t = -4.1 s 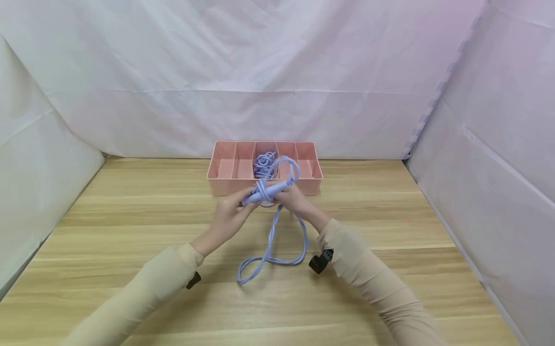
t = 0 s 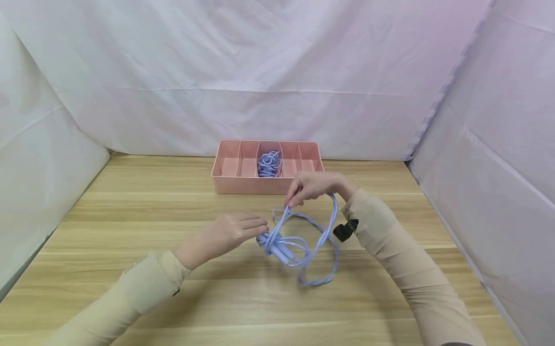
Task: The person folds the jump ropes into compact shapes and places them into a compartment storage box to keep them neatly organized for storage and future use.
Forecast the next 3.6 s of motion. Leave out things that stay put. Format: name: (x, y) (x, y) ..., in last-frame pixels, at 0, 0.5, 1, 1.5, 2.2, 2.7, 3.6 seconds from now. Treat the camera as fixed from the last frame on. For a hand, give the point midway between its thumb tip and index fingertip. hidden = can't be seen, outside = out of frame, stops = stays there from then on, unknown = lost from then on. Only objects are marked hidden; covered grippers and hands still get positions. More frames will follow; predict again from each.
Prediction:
light blue jump rope: (274, 243) (279, 239) (266, 193) (248, 179) (219, 172) (226, 184) (263, 228)
left hand: (260, 229) (266, 228) (256, 195) (242, 186) (211, 178) (218, 190) (254, 228)
right hand: (289, 208) (274, 204) (263, 200) (256, 210) (275, 230) (283, 217) (282, 182)

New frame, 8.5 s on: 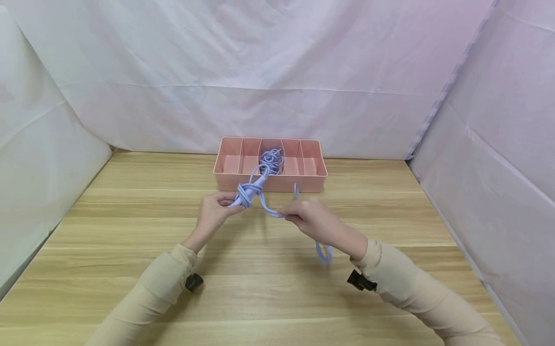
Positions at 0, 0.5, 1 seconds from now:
right hand: (282, 217) (278, 206) unknown

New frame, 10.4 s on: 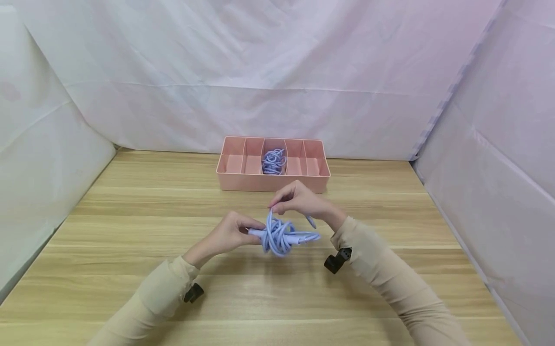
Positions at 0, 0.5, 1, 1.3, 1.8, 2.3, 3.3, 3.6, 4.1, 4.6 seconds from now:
light blue jump rope: (278, 236) (266, 203) (253, 191) (256, 194) (261, 196) (260, 203) (259, 208) (259, 207) (257, 206) (256, 202)
left hand: (265, 238) (256, 219) (245, 209) (249, 212) (255, 215) (252, 221) (248, 225) (248, 224) stops
right hand: (271, 210) (270, 206) (275, 204) (276, 197) (278, 191) (275, 192) (270, 204) (268, 204) (265, 203) (268, 198)

